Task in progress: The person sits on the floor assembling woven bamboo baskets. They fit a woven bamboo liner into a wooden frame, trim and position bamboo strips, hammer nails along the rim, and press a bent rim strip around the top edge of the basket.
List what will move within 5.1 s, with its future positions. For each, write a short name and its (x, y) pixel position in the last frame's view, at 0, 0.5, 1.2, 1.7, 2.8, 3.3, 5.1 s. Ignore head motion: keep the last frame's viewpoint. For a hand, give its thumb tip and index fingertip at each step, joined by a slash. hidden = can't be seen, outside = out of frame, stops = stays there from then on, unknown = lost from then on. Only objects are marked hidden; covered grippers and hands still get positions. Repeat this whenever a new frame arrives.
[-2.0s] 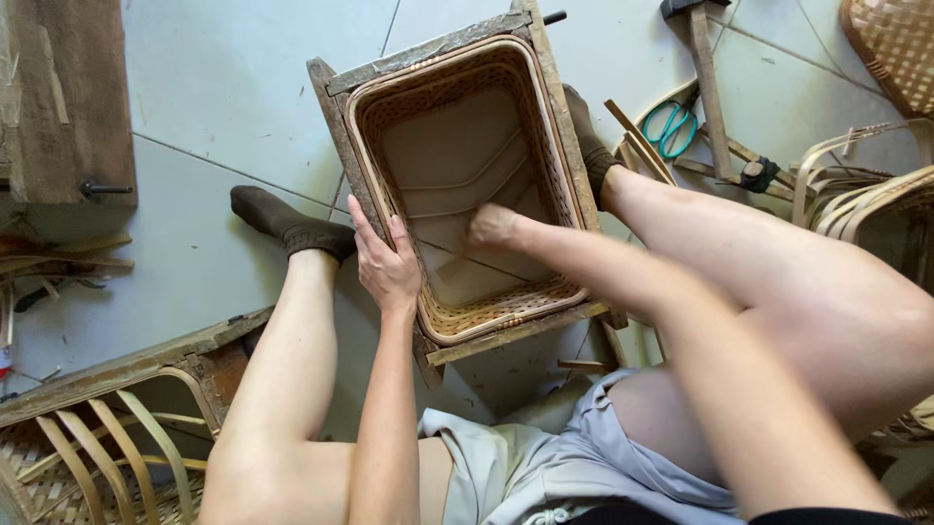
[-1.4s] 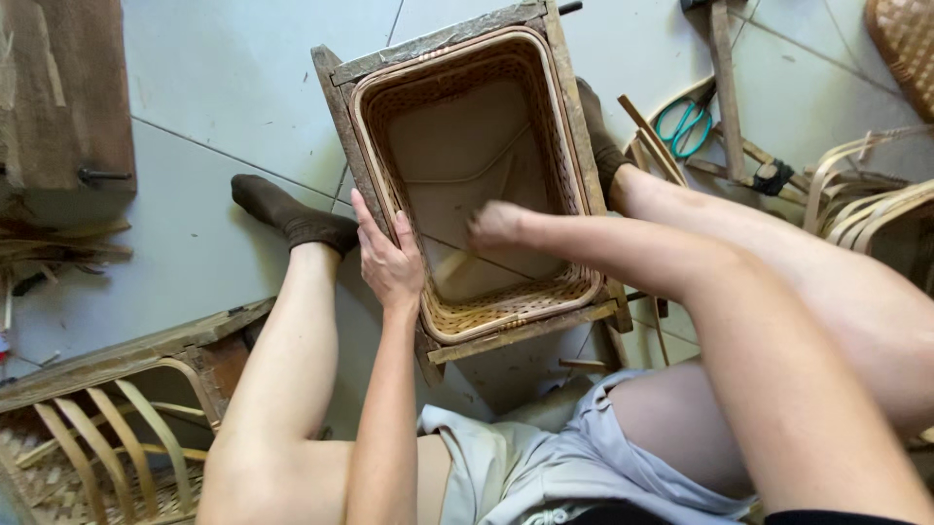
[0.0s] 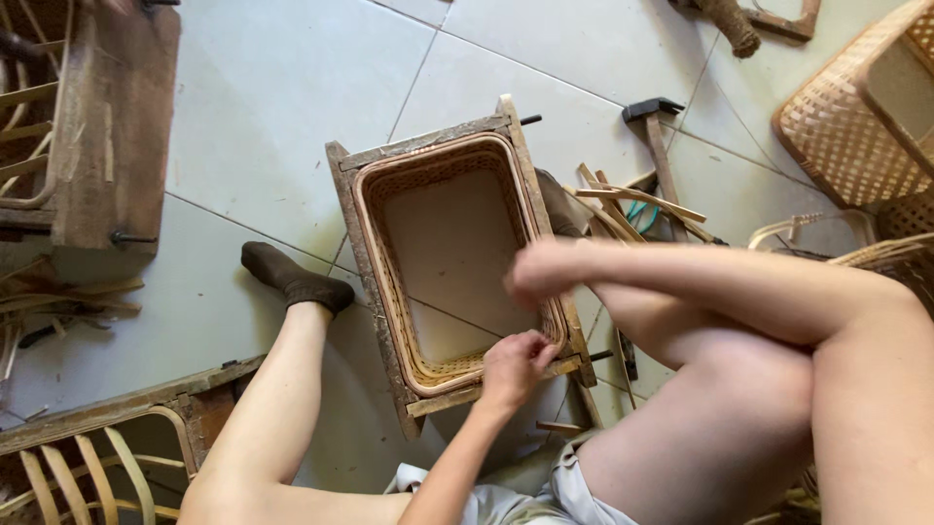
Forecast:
wooden mold frame: (458, 265) (458, 265) (427, 260) (471, 296) (454, 301) (440, 322) hidden
woven bamboo basket: (460, 265) (460, 265) (426, 267) (466, 301) (453, 305) (443, 328) hidden
thin rectangular bamboo hoop: (461, 268) (457, 266) (668, 160) (688, 143) stops
small dark socket wrench: hidden hidden hidden (615, 344) hidden (506, 171) (552, 139)
left hand: (556, 348)/(545, 346) (451, 289)/(423, 280) (457, 411)/(454, 378) (433, 420)/(426, 385) (332, 277)/(314, 242) (336, 218)/(342, 231) unknown
right hand: (528, 294)/(529, 289) (515, 332)/(536, 324) (665, 255)/(664, 241) (616, 360)/(632, 330) (640, 400)/(638, 370) (502, 176)/(498, 167) (493, 138)/(491, 139)

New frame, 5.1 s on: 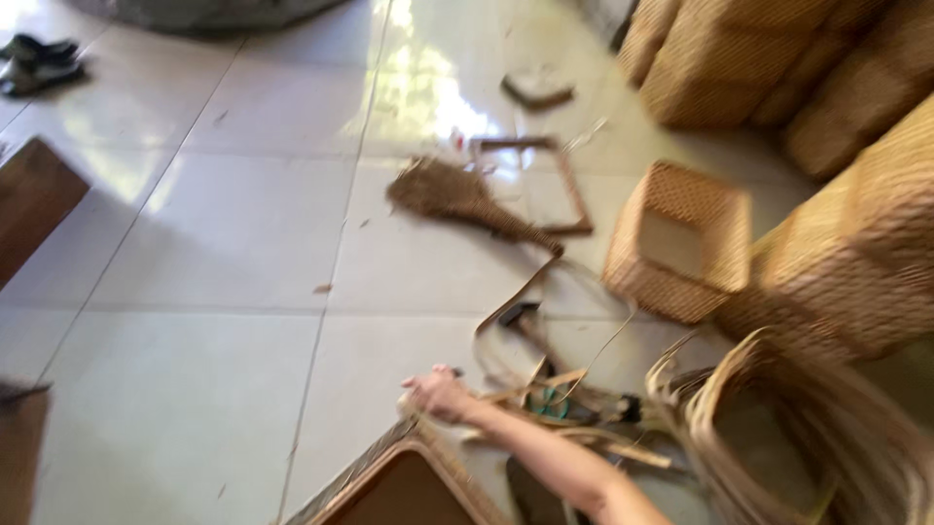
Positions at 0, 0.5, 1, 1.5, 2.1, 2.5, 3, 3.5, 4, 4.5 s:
wooden mold frame: hidden outside outside outside outside outside outside outside (310, 467) (292, 478)
woven bamboo basket: hidden outside outside outside outside outside outside outside (310, 467) (291, 481)
small dark socket wrench: (452, 373) (454, 384) (447, 390) (451, 388) (447, 386) (347, 427) (350, 435) (488, 508) (458, 409) (488, 504)
right hand: (401, 393)/(400, 394) (405, 394)/(400, 394) (401, 407)/(396, 403) (402, 404)/(395, 398) (408, 416)/(395, 404) (373, 414)/(348, 416) (358, 439)/(331, 439) outside/(473, 452) (461, 416)/(457, 409) outside/(507, 520)

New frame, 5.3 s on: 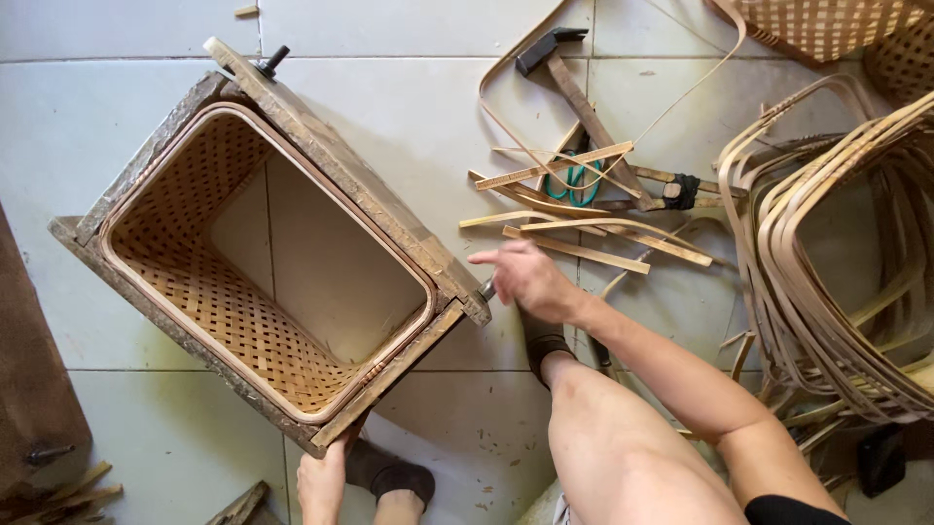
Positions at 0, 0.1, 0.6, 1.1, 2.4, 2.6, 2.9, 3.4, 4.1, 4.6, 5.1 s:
wooden mold frame: (270, 255) (271, 256) (269, 258) (270, 261) (270, 259) (269, 259) (268, 258) (272, 258) (287, 227) (293, 219) (299, 222)
woven bamboo basket: (269, 261) (269, 261) (267, 263) (269, 265) (269, 264) (269, 264) (268, 263) (272, 261) (287, 227) (291, 216) (298, 221)
small dark socket wrench: (493, 286) (500, 278) (516, 263) (524, 264) (563, 246) stops
left hand: (342, 432)/(327, 443) (342, 433)/(322, 440) (341, 434)/(320, 442) (341, 433)/(324, 435) (340, 435)/(321, 440) (339, 435)/(322, 438) (339, 435)/(324, 437) (341, 436)/(327, 437) (360, 400)/(319, 375) (352, 402)/(303, 374) (358, 403)/(310, 380)
right hand: (495, 282)/(473, 258) (485, 283)/(468, 261) (491, 284)/(480, 272) (488, 282)/(471, 279) (494, 276)/(478, 268) (497, 274)/(477, 269) (493, 275)/(477, 267) (494, 275)/(479, 263) (473, 290)/(456, 229) (470, 286)/(452, 230) (487, 299)/(474, 265)

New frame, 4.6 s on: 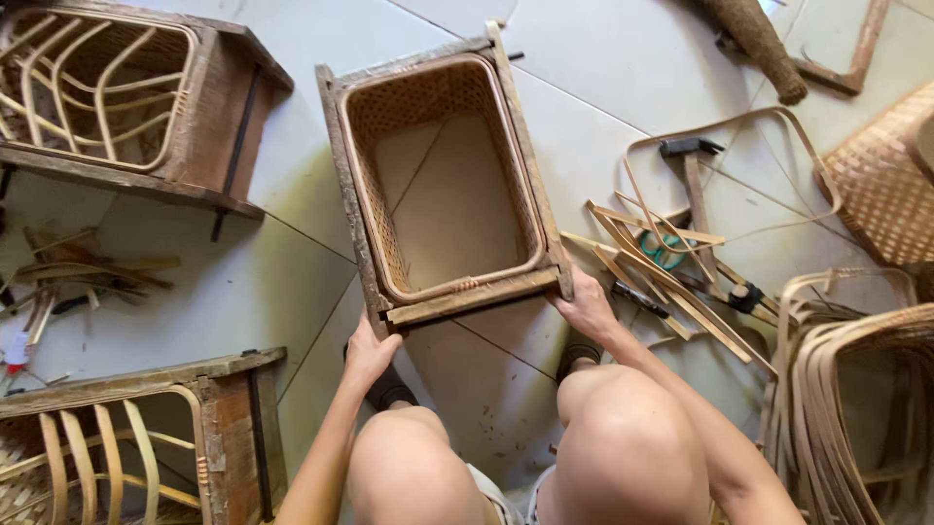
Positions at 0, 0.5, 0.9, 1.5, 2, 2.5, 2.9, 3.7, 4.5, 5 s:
wooden mold frame: (441, 181) (440, 186) (411, 197) (449, 184) (450, 175) (444, 173) (441, 172) (436, 169) (442, 173) (439, 179)
woven bamboo basket: (441, 178) (440, 185) (409, 196) (449, 179) (451, 167) (446, 165) (445, 163) (443, 161) (448, 169) (446, 175)
knife with wooden handle: (613, 418) (613, 418) (613, 418) (673, 374) (387, 129) (364, 132) (356, 133) (355, 112) (513, 281) (541, 289)
left hand: (398, 339)/(372, 297) (399, 344)/(372, 306) (382, 358)/(365, 324) (419, 321)/(387, 279) (420, 282)/(381, 258) (419, 280)/(379, 257) (420, 281)/(378, 256) (409, 284)/(376, 258) (414, 297)/(374, 264) (413, 306)/(373, 270)
right hand: (546, 296)/(556, 248) (549, 317)/(554, 285) (647, 380)/(649, 373) (658, 382)/(673, 360) (413, 156)/(393, 110) (348, 112)/(346, 121) (340, 128)/(349, 138) (357, 122)/(364, 112) (515, 294)/(495, 279) (544, 300)/(520, 286)

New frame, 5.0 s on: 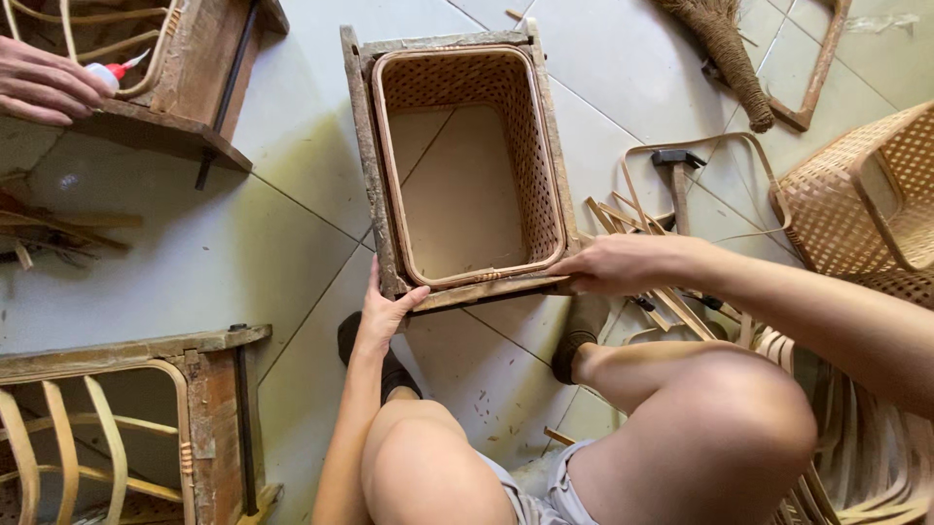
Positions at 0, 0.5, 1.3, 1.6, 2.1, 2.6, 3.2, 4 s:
knife with wooden handle: (576, 279) (579, 271) (617, 270) (613, 268) (604, 259) (638, 288) (613, 278) (625, 300)
right hand: (574, 290)/(547, 276) (602, 274)/(564, 263) (623, 286)/(597, 267) (625, 279)/(597, 265) (623, 266)/(592, 257) (629, 273)/(624, 288) (608, 288)/(612, 278) (605, 282)/(607, 295)

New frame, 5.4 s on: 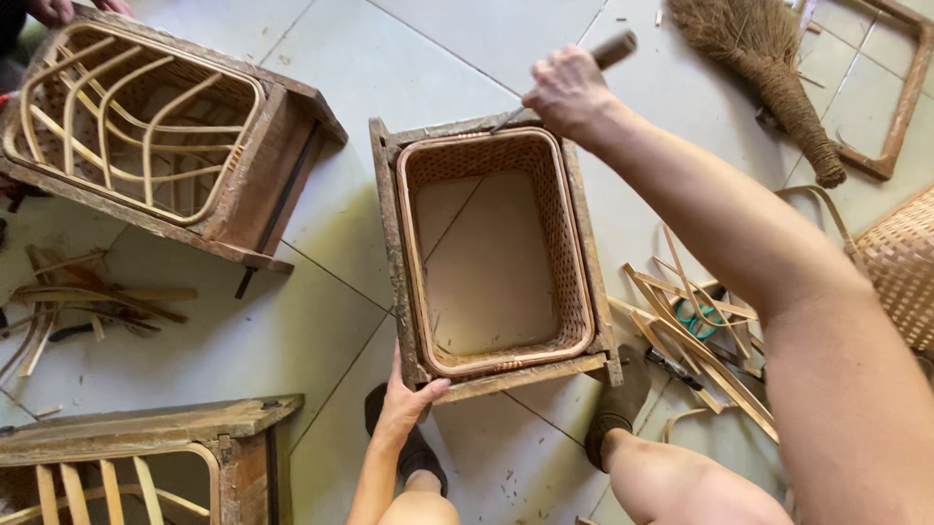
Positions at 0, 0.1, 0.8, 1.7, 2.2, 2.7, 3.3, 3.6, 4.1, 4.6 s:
wooden mold frame: (493, 255) (492, 254) (475, 259) (466, 260) (470, 257) (488, 256) stops
woven bamboo basket: (495, 251) (494, 252) (483, 256) (483, 259) (483, 254) (495, 248) (498, 244) (499, 240) (506, 245) (515, 266)
knife with wooden handle: (562, 85) (560, 92) (682, 297) stops
left hand: (446, 384)/(404, 335) (446, 384)/(405, 334) (551, 376)/(549, 358) (544, 385)/(541, 367) (549, 380)/(541, 366) (490, 323)/(466, 285) (426, 327)/(408, 268) (423, 318)/(411, 262) (428, 319)/(405, 267) (436, 333)/(409, 276)
right hand: (550, 100)/(550, 100) (546, 103)/(555, 104) (610, 357)/(605, 353) (605, 382)/(592, 369) (582, 402)/(599, 341) (626, 365)/(615, 323) (589, 293)/(589, 233) (590, 291)/(594, 227) (600, 291)/(613, 225) (613, 299)/(638, 243)

